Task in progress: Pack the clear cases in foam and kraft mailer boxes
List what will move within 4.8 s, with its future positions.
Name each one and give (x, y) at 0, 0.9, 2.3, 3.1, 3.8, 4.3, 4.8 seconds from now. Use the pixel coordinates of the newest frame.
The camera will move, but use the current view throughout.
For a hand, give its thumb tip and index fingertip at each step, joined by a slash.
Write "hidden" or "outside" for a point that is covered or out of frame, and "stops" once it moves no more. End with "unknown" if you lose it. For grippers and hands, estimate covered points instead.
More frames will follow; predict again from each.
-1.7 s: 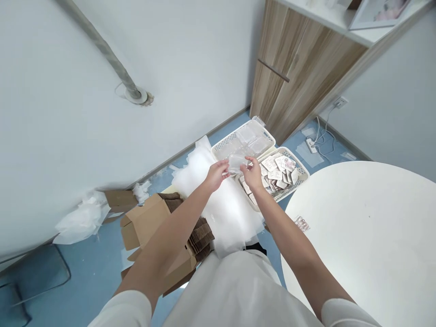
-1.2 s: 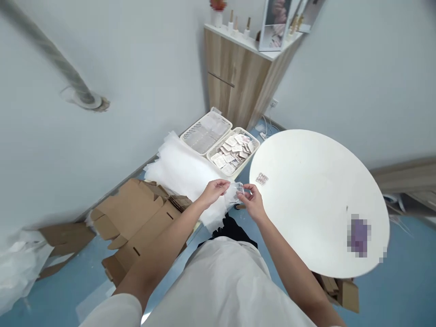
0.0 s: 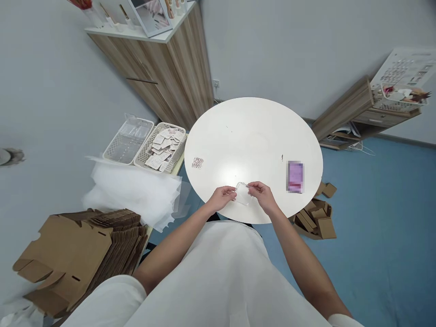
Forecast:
clear plastic case: (242, 193) (237, 188) (241, 185) (241, 189) (243, 182) (243, 182) (245, 179)
left hand: (236, 194)/(236, 190) (231, 200)/(236, 176) (231, 202)/(235, 177) (234, 189)/(236, 188) (235, 184)/(237, 179) (235, 186)/(237, 181) (220, 182)/(222, 178)
right hand: (250, 188)/(250, 185) (245, 193)/(250, 182) (249, 177)/(250, 174) (250, 195)/(250, 189) (251, 187)/(250, 182) (252, 188)/(251, 182) (245, 182)/(249, 176)

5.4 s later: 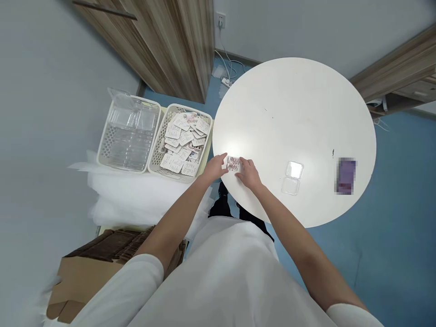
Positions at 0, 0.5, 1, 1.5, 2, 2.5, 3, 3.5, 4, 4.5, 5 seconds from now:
clear plastic case: (292, 183) (292, 183) (292, 183) (292, 183) (292, 183) (291, 183) (295, 192) (303, 211) (300, 222) (309, 221) (327, 223)
card of press-on nails: (233, 164) (234, 165) (252, 174) (289, 193) (288, 186) (289, 185) (293, 194) (301, 213) (299, 222) (309, 221) (327, 223)
left hand: (228, 171)/(228, 155) (227, 171)/(230, 157) (246, 182)/(248, 164) (283, 201)/(286, 185) (281, 193)/(285, 179) (283, 193)/(282, 175) (286, 197)/(284, 185) (294, 217)/(290, 199) (291, 227)/(289, 208) (299, 225)/(295, 206) (320, 230)/(311, 215)
right hand: (237, 174)/(240, 158) (237, 173)/(240, 158) (254, 184)/(261, 166) (291, 202)/(295, 186) (292, 194)/(293, 181) (294, 196)/(298, 182) (303, 200)/(299, 189) (322, 213)/(311, 201) (319, 222)/(310, 210) (331, 226)/(321, 207) (341, 237)/(333, 214)

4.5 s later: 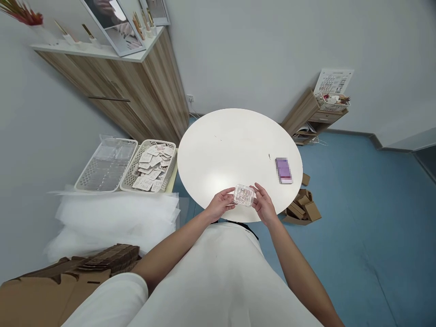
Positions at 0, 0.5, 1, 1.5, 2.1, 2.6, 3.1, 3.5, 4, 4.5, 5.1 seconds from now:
clear plastic case: (245, 195) (260, 196) (252, 193) (234, 187) (193, 172) (189, 165) stops
card of press-on nails: (245, 195) (260, 196) (252, 193) (234, 187) (193, 172) (190, 165) stops
left hand: (235, 197)/(236, 189) (253, 199)/(251, 195) (249, 200)/(246, 199) (230, 195)/(226, 187) (191, 178)/(187, 171) (189, 172)/(186, 164) (189, 173)/(186, 164) (190, 176)/(183, 166) (189, 202)/(186, 197) (174, 232)/(169, 228) (159, 228)/(146, 224)
right hand: (257, 193)/(254, 185) (268, 201)/(267, 191) (260, 198)/(259, 188) (240, 195)/(241, 182) (195, 177)/(201, 168) (190, 170)/(193, 166) (190, 171)/(198, 163) (192, 173)/(202, 166) (203, 201)/(204, 195) (184, 212)/(184, 207) (143, 216)/(147, 208)

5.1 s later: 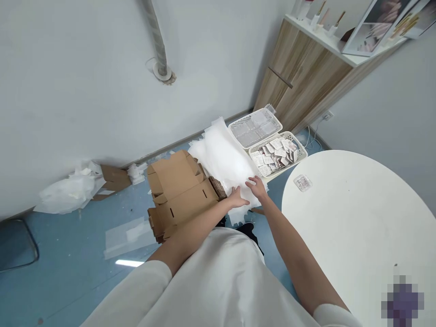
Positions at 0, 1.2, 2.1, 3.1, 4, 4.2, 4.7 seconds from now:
clear plastic case: (302, 183) (302, 183) (302, 183) (302, 183) (303, 183) (303, 184) (330, 237)
card of press-on nails: (302, 183) (302, 183) (302, 183) (302, 183) (303, 183) (303, 185) (330, 237)
white foam sheet: (228, 162) (259, 178) (328, 236) (333, 242) stops
left hand: (250, 203)/(238, 186) (259, 190)/(249, 184) unknown
right hand: (246, 182)/(248, 178) (301, 199)/(306, 194) (342, 297)/(336, 285) (327, 278)/(333, 266) (305, 196)/(313, 190) (305, 197)/(312, 190) (333, 259)/(343, 247)

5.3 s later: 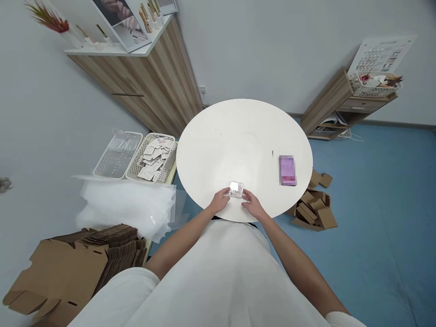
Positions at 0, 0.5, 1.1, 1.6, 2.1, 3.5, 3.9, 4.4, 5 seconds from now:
clear plastic case: (236, 190) (235, 194) (236, 198) (235, 197) (233, 195) (234, 203) (235, 194) stops
left hand: (227, 199)/(231, 189) (226, 204)/(230, 194) (226, 209)/(231, 198) (223, 207)/(229, 198) (227, 208)/(231, 192) (226, 200)/(229, 199) (230, 190)/(231, 191) (227, 186)/(229, 181) (230, 202)/(237, 190)
right hand: (244, 205)/(243, 189) (242, 210)/(242, 195) (239, 211)/(240, 197) (239, 205)/(234, 195) (240, 203)/(236, 193) (242, 203)/(240, 198) (244, 193)/(242, 190) (246, 191)/(243, 190) (236, 204)/(236, 195)

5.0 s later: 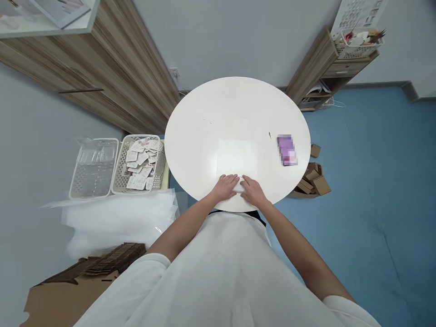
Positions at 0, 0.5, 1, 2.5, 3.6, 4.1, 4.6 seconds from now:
clear plastic case: (239, 185) (234, 199) (230, 186) (235, 185) (227, 183) (225, 183) (223, 185)
white foam sheet: (237, 166) (232, 180) (231, 176) (230, 175) (226, 173) (226, 175) (224, 176)
left hand: (236, 193)/(241, 180) (231, 205)/(232, 198) (221, 187)/(224, 184) (229, 201)/(235, 187) (230, 201)/(237, 188) (221, 199)/(221, 187) (214, 185)/(205, 179)
right hand: (243, 194)/(240, 185) (237, 206)/(235, 199) (238, 183)/(236, 179) (243, 184)/(249, 180) (237, 184)/(234, 179) (235, 193)/(232, 179) (233, 196)/(229, 183)

